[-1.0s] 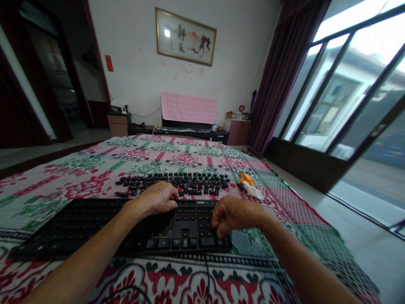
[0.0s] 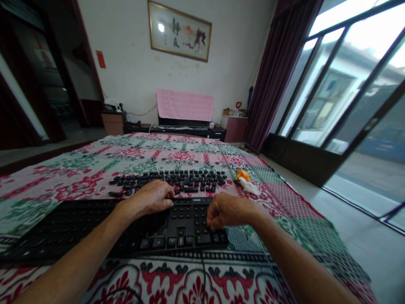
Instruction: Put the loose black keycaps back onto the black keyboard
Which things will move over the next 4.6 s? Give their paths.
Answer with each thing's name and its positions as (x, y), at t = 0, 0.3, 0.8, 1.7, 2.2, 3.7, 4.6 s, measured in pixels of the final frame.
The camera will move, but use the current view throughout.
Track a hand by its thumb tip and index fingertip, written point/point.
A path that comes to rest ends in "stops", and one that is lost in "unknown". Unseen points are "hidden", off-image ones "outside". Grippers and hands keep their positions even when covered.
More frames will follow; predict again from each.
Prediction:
black keycap: hidden hidden (214, 188) (217, 188) (206, 225) stops
right hand: (215, 228)/(212, 228) (220, 195)/(218, 199) (216, 192)/(212, 185) (221, 190)/(220, 193) (214, 230)/(206, 227) (211, 231)/(205, 227) (211, 231)/(210, 231)

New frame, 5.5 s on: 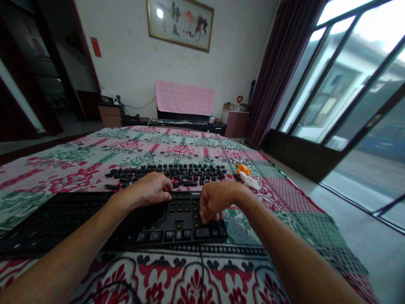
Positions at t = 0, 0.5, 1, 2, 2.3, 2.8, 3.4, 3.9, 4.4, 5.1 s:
left hand: (169, 196)/(172, 194) (198, 220)/(196, 217) (200, 223)/(199, 224) (203, 222)/(200, 226) (204, 222)/(200, 226) (202, 223)/(198, 227) (201, 224)/(197, 228) (202, 223)/(200, 226) (204, 219)/(201, 223) (168, 179)/(172, 182)
right hand: (207, 225)/(209, 223) (208, 225)/(207, 222) (210, 224)/(213, 219) (209, 203)/(207, 207) (209, 205)/(207, 209) (209, 204)/(207, 209) (214, 221)/(212, 218) (212, 227)/(213, 220) (213, 221)/(212, 220) (214, 182)/(210, 182)

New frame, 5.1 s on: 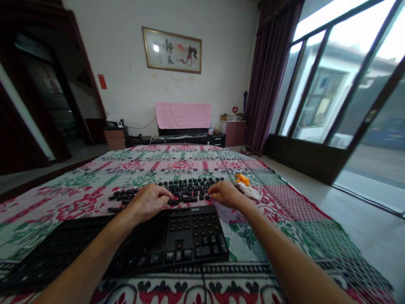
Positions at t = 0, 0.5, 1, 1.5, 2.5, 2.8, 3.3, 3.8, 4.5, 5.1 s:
black keycap: hidden (207, 195) (200, 213) (198, 238) stops
left hand: (166, 197)/(171, 199) (152, 199)/(157, 201) (159, 202)/(163, 205) (164, 211)/(170, 210) (164, 212)/(170, 211) (165, 211)/(171, 211) (195, 241)/(189, 243) (193, 241)/(187, 241) (193, 239)/(188, 242) (167, 201)/(169, 206)
right hand: (213, 195)/(209, 196) (210, 197)/(207, 197) (208, 216)/(205, 219) (203, 242)/(202, 241) (200, 243)/(201, 241) (200, 245)/(202, 241) (201, 247)/(201, 240) (202, 239)/(201, 240) (202, 236)/(202, 239) (205, 197)/(200, 195)

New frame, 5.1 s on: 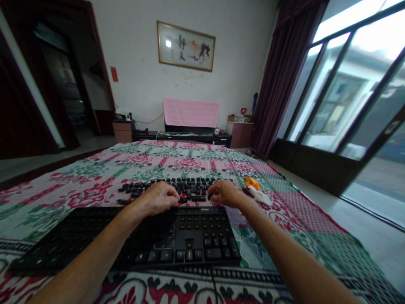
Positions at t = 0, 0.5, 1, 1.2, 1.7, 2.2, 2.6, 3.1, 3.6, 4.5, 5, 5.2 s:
black keycap: hidden (211, 196) (189, 235) (189, 240) (189, 241) (188, 240) (188, 242) (189, 241) (187, 241) (188, 240) (195, 227) (194, 227)
left hand: (178, 198)/(178, 202) (180, 201)/(180, 205) (175, 218)/(174, 219) (176, 231)/(172, 230) (189, 245)/(180, 240) (189, 240)/(179, 238) (189, 241)/(179, 238) (186, 241)/(179, 241) (182, 241)/(180, 244) (186, 241)/(178, 244) (189, 241)/(179, 244) (189, 241)/(180, 245)
right hand: (214, 197)/(209, 195) (216, 198)/(214, 199) (199, 238)/(191, 235) (198, 241)/(192, 242) (193, 238)/(193, 238) (193, 239)/(197, 240) (194, 243)/(194, 241) (193, 243)/(194, 242) (191, 239)/(194, 241) (196, 235)/(196, 239) (201, 227)/(199, 232) (201, 228)/(201, 234)

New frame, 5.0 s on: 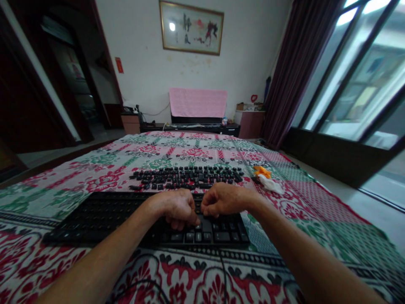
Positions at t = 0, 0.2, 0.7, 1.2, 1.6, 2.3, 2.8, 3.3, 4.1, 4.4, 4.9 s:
black keycap: (203, 212) (202, 213) (198, 224) (199, 217) (200, 216) (199, 209) (198, 212) (199, 221) (196, 227) stops
left hand: (198, 225)/(188, 228) (198, 225)/(189, 228) (191, 215)/(184, 220) (191, 213)/(189, 217) (194, 214)/(193, 217) (196, 213)/(198, 214) (195, 215)/(192, 216) (190, 206)/(188, 210) (187, 210)/(187, 212) stops
right hand: (209, 212)/(207, 217) (209, 213)/(209, 219) (205, 229)/(199, 221) (207, 220)/(201, 216) (210, 223)/(202, 218) (204, 211)/(202, 214) (206, 219)/(195, 212) (208, 225)/(198, 220) (203, 230)/(195, 225) stops

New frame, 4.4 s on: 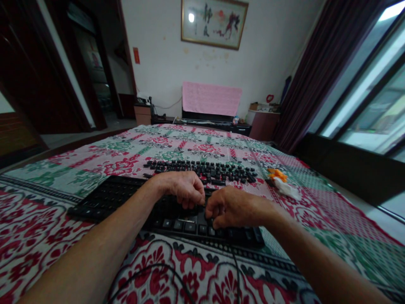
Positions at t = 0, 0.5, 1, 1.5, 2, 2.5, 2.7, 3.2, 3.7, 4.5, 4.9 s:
black keycap: (209, 221) (209, 220) (209, 220) (210, 218) (210, 209) (211, 201) (210, 197) (208, 214) (210, 216) (207, 219) (208, 219)
left hand: (204, 204)/(203, 205) (205, 204)/(204, 205) (207, 205)/(205, 207) (208, 218)/(200, 216) (206, 214)/(204, 212) (212, 204)/(203, 208) (212, 203)/(204, 207) (199, 192)/(202, 195) (201, 190)/(204, 191) (199, 193)/(202, 195) (200, 193)/(204, 192)
right hand: (217, 226)/(209, 220) (218, 225)/(209, 219) (217, 225)/(210, 221) (218, 225)/(210, 221) (218, 210)/(215, 212) (217, 205)/(210, 203) (214, 204)/(208, 201) (218, 222)/(208, 214) (219, 221)/(211, 215) (217, 223)/(209, 227) (219, 222)/(208, 220)

